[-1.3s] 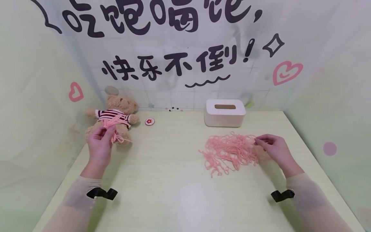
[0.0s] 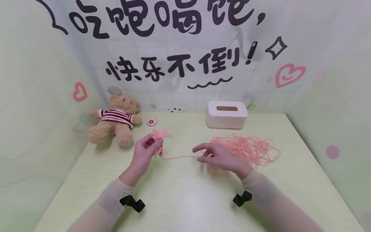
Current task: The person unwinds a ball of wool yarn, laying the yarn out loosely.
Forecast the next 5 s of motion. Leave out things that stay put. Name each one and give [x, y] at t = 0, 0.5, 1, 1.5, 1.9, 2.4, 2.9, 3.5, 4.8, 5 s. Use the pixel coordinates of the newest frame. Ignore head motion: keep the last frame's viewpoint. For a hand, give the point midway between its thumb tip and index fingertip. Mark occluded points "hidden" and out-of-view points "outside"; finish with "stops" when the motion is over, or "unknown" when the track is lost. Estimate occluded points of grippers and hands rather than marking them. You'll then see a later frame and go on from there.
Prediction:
small pink yarn ball: [159, 139] [165, 139] [153, 135] [137, 133] [121, 127] [119, 123] [149, 133] [160, 136] [113, 123] [119, 124]
left hand: [161, 141] [167, 142] [155, 137] [139, 132] [121, 125] [121, 122] [151, 135] [162, 137] [117, 123] [123, 124]
right hand: [196, 157] [174, 151] [191, 153] [229, 149] [247, 158] [253, 175] [205, 162] [164, 153] [232, 130] [229, 129]

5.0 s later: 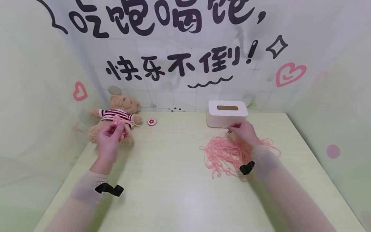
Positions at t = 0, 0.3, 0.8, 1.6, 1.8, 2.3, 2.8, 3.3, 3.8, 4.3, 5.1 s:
small pink yarn ball: [119, 124] [140, 128] [160, 133] [132, 122] [125, 118] [127, 118] [154, 127] [163, 130] [154, 132] [145, 130] [148, 129]
left hand: [123, 124] [144, 129] [163, 133] [134, 122] [127, 119] [129, 118] [157, 129] [164, 130] [153, 129] [141, 125] [144, 124]
right hand: [229, 128] [208, 131] [171, 141] [215, 156] [220, 168] [221, 178] [181, 151] [160, 148] [186, 149] [209, 154] [212, 166]

